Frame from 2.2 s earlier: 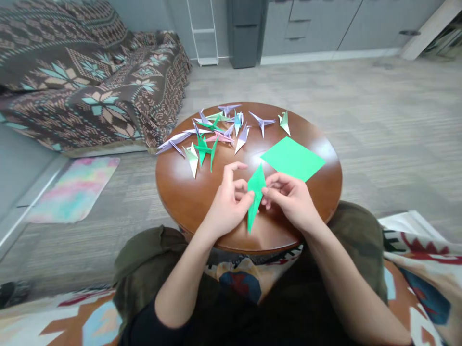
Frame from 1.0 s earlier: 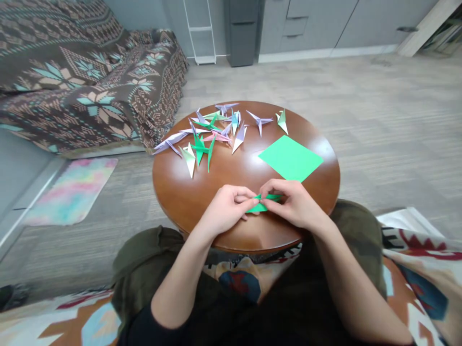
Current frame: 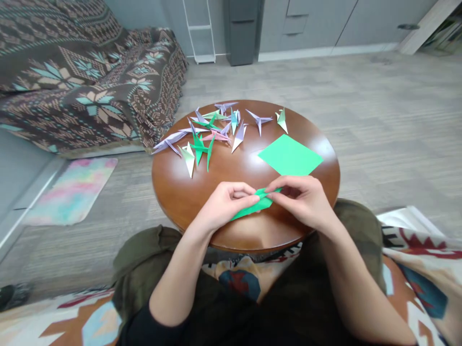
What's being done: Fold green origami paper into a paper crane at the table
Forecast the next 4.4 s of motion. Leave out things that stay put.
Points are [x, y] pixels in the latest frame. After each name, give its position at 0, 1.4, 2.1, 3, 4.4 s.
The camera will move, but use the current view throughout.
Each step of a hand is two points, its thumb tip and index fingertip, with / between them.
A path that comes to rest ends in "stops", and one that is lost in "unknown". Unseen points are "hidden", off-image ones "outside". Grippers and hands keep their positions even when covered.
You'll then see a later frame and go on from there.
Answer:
partly folded green origami paper: [259, 202] [260, 195] stops
left hand: [266, 200]/[261, 201] [267, 188]/[263, 197] [267, 191]/[259, 198] [267, 190]/[259, 200] [257, 192]/[254, 198]
right hand: [267, 195]/[267, 197] [261, 185]/[264, 191] [261, 184]/[266, 185] [261, 183]/[264, 187] [269, 189]/[270, 190]

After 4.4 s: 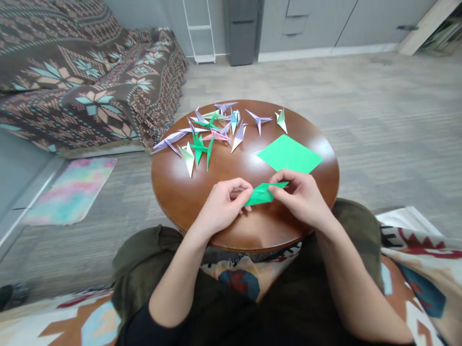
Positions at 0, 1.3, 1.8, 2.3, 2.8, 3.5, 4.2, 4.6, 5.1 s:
partly folded green origami paper: [261, 194] [257, 196] [253, 178] [249, 178] [252, 178] [252, 179] [253, 175] [253, 176] [249, 174]
left hand: [256, 192]/[254, 198] [239, 194]/[247, 190] [250, 175]/[252, 176] [249, 181]/[243, 183] [255, 186]/[252, 189] [264, 186]/[254, 190] [254, 182]/[258, 179] [259, 185]/[256, 180] [251, 180]/[250, 177]
right hand: [268, 189]/[270, 190] [269, 191]/[269, 196] [276, 181]/[262, 178] [259, 193]/[256, 185] [258, 195]/[258, 189] [257, 188]/[271, 193] [260, 186]/[268, 183] [259, 186]/[269, 183] [264, 190]/[262, 181]

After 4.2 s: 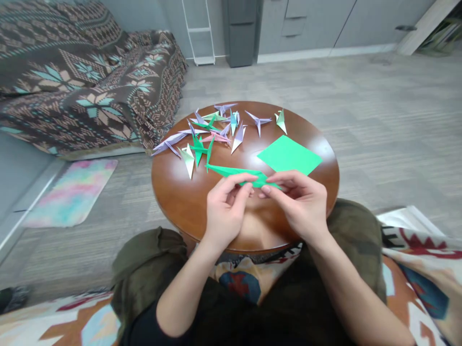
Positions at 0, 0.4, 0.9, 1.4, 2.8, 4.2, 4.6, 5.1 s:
partly folded green origami paper: [253, 177] [252, 178] [249, 176] [249, 177] [255, 197] [256, 199] [256, 207] [261, 204]
left hand: [254, 183]/[258, 181] [259, 186]/[256, 181] [251, 181]/[250, 178] [256, 187]/[254, 185] [260, 195]/[259, 177] [268, 188]/[256, 192] [269, 193]/[261, 200] [272, 201]/[261, 200]
right hand: [260, 188]/[268, 184] [259, 188]/[269, 184] [264, 191]/[262, 183] [258, 194]/[263, 192] [270, 191]/[273, 194] [260, 189]/[277, 184] [265, 193]/[268, 193] [268, 191]/[272, 197]

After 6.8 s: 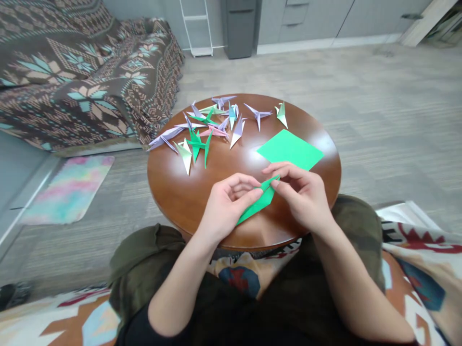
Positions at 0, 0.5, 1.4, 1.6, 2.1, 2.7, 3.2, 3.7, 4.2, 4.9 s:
partly folded green origami paper: [262, 199] [259, 200] [255, 205] [255, 205] [256, 205] [262, 196] [262, 198] [262, 165] [244, 172] [249, 175]
left hand: [271, 194]/[260, 190] [268, 194]/[259, 191] [269, 195]/[258, 192] [270, 198]/[258, 192] [270, 197]/[257, 192] [266, 201]/[257, 191] [258, 200]/[252, 195] [248, 182]/[233, 161] [249, 182]/[249, 183] [256, 183]/[254, 186]
right hand: [269, 182]/[272, 189] [266, 182]/[268, 190] [259, 189]/[262, 194] [259, 190]/[262, 195] [265, 183]/[263, 197] [269, 185]/[273, 188] [276, 188]/[275, 191] [272, 181]/[273, 184] [260, 193]/[259, 186] [261, 186]/[269, 194]

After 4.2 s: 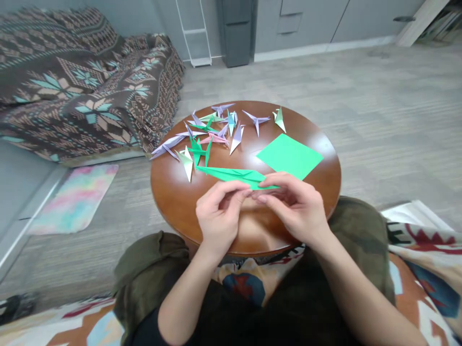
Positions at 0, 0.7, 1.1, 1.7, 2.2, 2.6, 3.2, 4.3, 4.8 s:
partly folded green origami paper: [244, 178] [248, 181] [248, 183] [245, 177] [245, 180] [233, 175] [243, 178] [238, 180] [250, 191]
left hand: [249, 188]/[249, 189] [255, 189]/[254, 191] [258, 189]/[250, 193] [249, 186]/[253, 182] [257, 189]/[254, 186] [239, 182]/[236, 178] [253, 187]/[247, 184] [251, 185]/[232, 182] [265, 198]/[234, 159]
right hand: [260, 198]/[259, 192] [260, 191]/[269, 199] [257, 190]/[278, 189] [259, 195]/[260, 193] [261, 192]/[261, 201] [279, 178]/[274, 185] [262, 191]/[267, 188] [260, 188]/[261, 195] [256, 191]/[260, 180]

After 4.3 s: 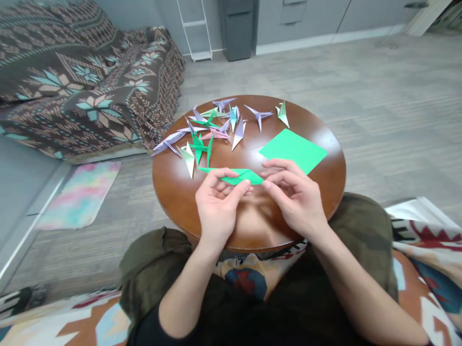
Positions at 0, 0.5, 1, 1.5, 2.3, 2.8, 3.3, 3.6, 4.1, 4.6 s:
partly folded green origami paper: [240, 176] [252, 187] [262, 194] [257, 191] [254, 196] [259, 188] [260, 194] [260, 193] [262, 200] [256, 208]
left hand: [254, 181]/[234, 178] [268, 194]/[235, 155] [262, 199]/[257, 191] [262, 185]/[256, 188] [243, 177]/[240, 184] [260, 184]/[254, 179] [264, 194]/[257, 187] [261, 194]/[258, 193] [267, 198]/[261, 197] [270, 199]/[268, 215]
right hand: [262, 184]/[263, 191] [258, 187]/[263, 176] [270, 188]/[269, 183] [260, 191]/[263, 194] [265, 196]/[262, 199] [261, 183]/[265, 190] [265, 189]/[260, 190] [266, 195]/[266, 197] [269, 196]/[269, 199] [265, 196]/[269, 190]

